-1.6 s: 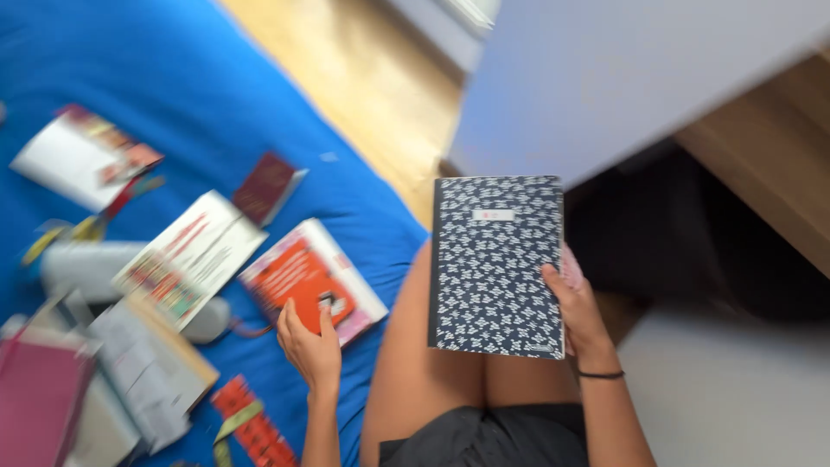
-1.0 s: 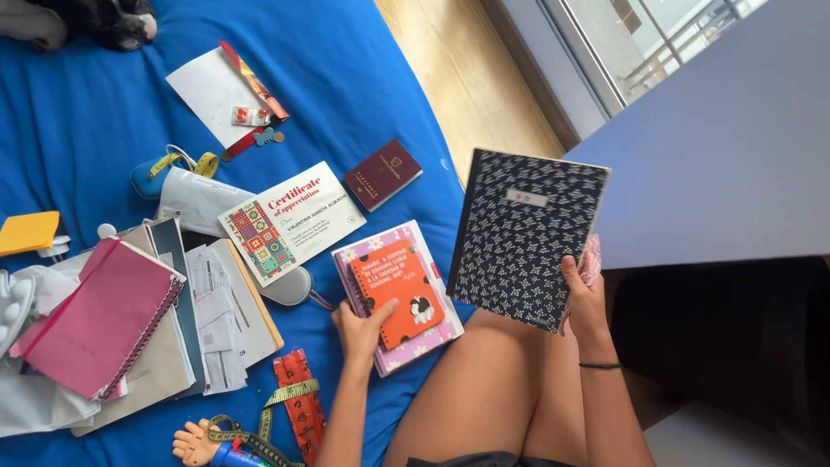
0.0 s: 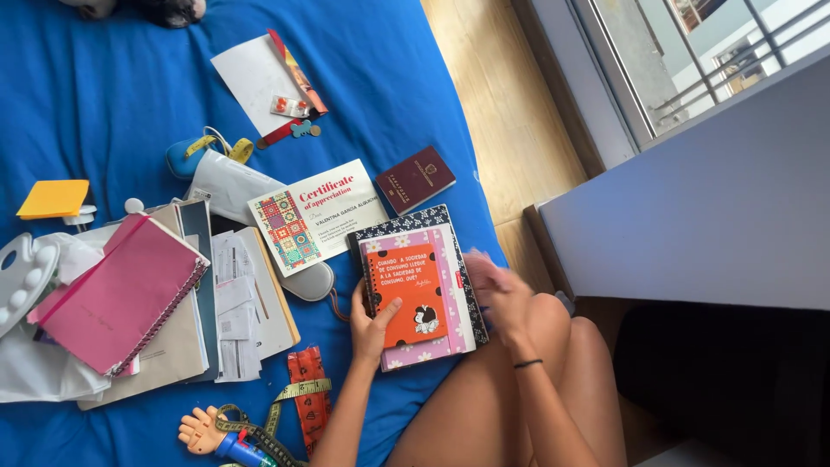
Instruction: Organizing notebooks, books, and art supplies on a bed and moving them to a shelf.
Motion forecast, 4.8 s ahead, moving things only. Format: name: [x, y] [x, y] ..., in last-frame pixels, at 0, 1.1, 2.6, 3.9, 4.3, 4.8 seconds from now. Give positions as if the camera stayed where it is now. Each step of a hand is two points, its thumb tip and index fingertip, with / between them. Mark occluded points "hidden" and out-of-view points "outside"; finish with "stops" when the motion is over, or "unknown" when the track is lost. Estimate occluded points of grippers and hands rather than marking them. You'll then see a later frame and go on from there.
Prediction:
dark patterned notebook: [415, 275] [401, 278] [396, 282] [429, 292] stops
stack of orange and pink notebooks: [409, 294] [396, 292] [392, 303] [416, 316] stops
white paperback book: [434, 291] [419, 288] [489, 269] [410, 104] stops
white sketchbook with paintbrush cover: [266, 296] [266, 296] [266, 296] [266, 296] [286, 300] [375, 322]
pink cleaning cloth: [482, 274] [494, 303] [558, 325] [468, 285] [354, 352] [473, 386]
left hand: [397, 299]/[371, 275] [380, 305]/[355, 280] [394, 312]/[369, 288] [349, 288]/[338, 283] [304, 355]/[308, 323] [343, 340]/[313, 320]
right hand: [485, 276]/[485, 271] [494, 283]/[492, 289] [548, 272]/[542, 277] [463, 285]/[451, 266] [327, 320]/[325, 317] [446, 338]/[439, 333]

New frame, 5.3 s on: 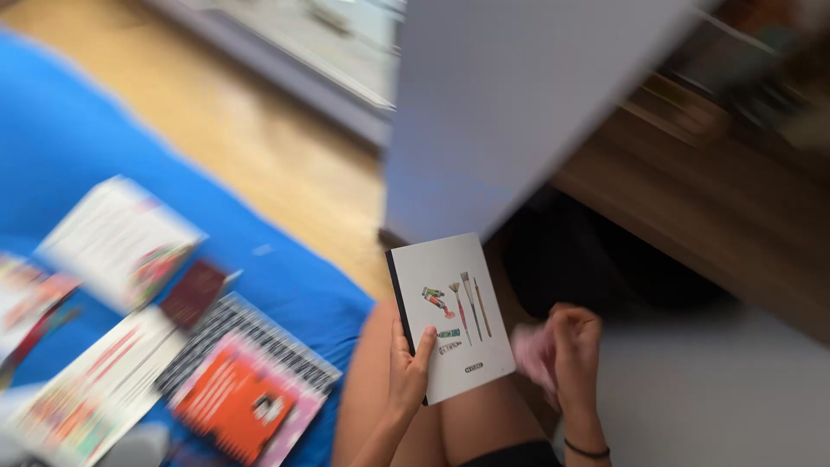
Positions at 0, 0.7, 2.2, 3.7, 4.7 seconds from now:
white sketchbook with paintbrush cover: [450, 318] [537, 320] [523, 332] [520, 301] [483, 332]
pink cleaning cloth: [534, 357] [577, 291] [567, 293] [534, 274] [483, 273]
left hand: [431, 328]/[423, 309] [507, 322]/[497, 311] [490, 352]/[492, 323] [493, 316]/[483, 294] [445, 328]/[457, 319]
right hand: [545, 325]/[550, 314] [569, 305]/[573, 286] [559, 300]/[555, 289] [540, 299]/[529, 301] [479, 304]/[485, 277]

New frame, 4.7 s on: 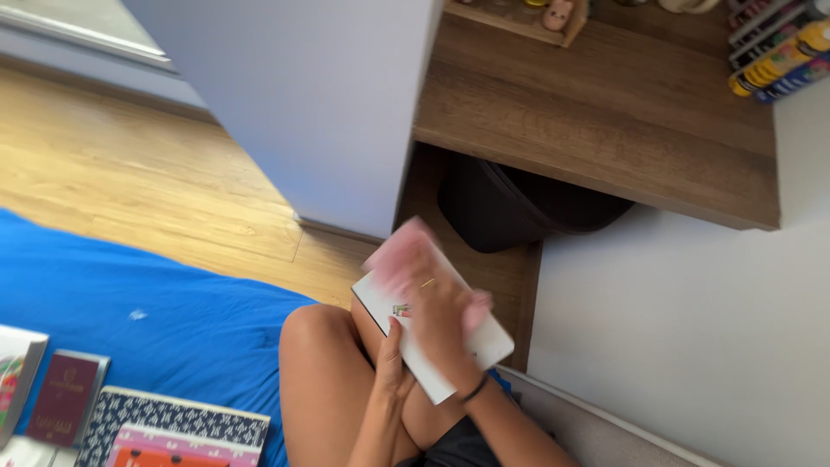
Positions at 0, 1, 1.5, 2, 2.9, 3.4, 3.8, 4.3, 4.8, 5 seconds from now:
white sketchbook with paintbrush cover: [428, 322] [329, 408] [339, 402] [330, 408] [310, 425] [303, 422] [293, 442] [306, 426] stops
pink cleaning cloth: [409, 259] [366, 380] [389, 367] [391, 366] [357, 374] [379, 366] [373, 383] [354, 386] [364, 380] [364, 381]
left hand: [394, 324]/[405, 309] [348, 409]/[307, 381] [291, 426]/[294, 389] [272, 435]/[269, 397] [326, 451]/[246, 419] outside/[216, 426] outside/[236, 433] [302, 445]/[278, 415] [269, 444]/[274, 439] [269, 443]/[273, 436]
right hand: [415, 294]/[412, 262] [345, 365]/[331, 363] [369, 349]/[353, 355] [371, 349]/[354, 358] [339, 399]/[335, 393] [358, 382]/[352, 367] [343, 412]/[341, 345] [335, 410]/[327, 384] [344, 399]/[338, 343] [345, 399]/[337, 343]

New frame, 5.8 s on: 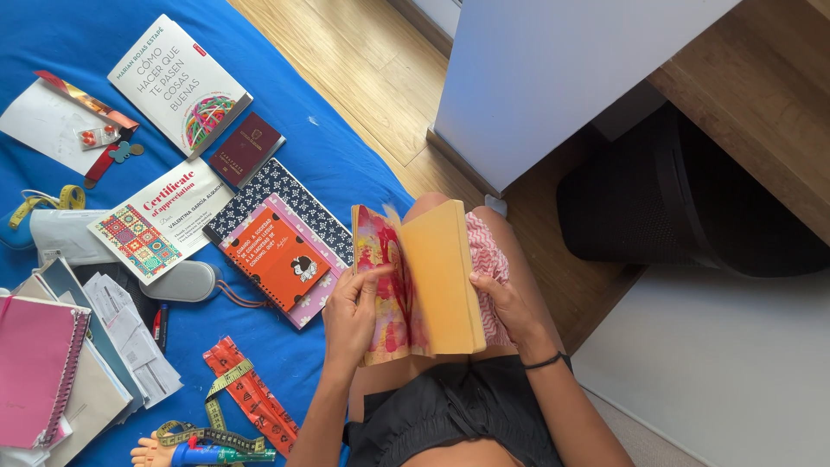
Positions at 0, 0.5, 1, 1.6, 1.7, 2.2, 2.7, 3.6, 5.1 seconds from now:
white sketchbook with paintbrush cover: [418, 280] [415, 280] [419, 279] [418, 279] [420, 279] [432, 276] [429, 300] [354, 323] [225, 96]
pink cleaning cloth: [488, 270] [490, 265] [492, 263] [450, 275] [453, 275] [475, 275] [495, 288] [438, 325] hidden
left hand: [376, 272]/[384, 266] [361, 271]/[352, 243] [362, 270]/[365, 247] [423, 289]/[400, 250] [418, 290]/[401, 256] [421, 301]/[414, 275] [405, 318]/[409, 301] [346, 353]/[340, 339] [273, 146]/[191, 129]
right hand: [473, 273]/[470, 235] [476, 269]/[478, 226] [478, 268]/[480, 227] [434, 288]/[421, 275] [436, 288]/[422, 276] [467, 279]/[448, 270] [480, 284]/[463, 273] [394, 281]/[372, 273] [262, 78]/[256, 57]

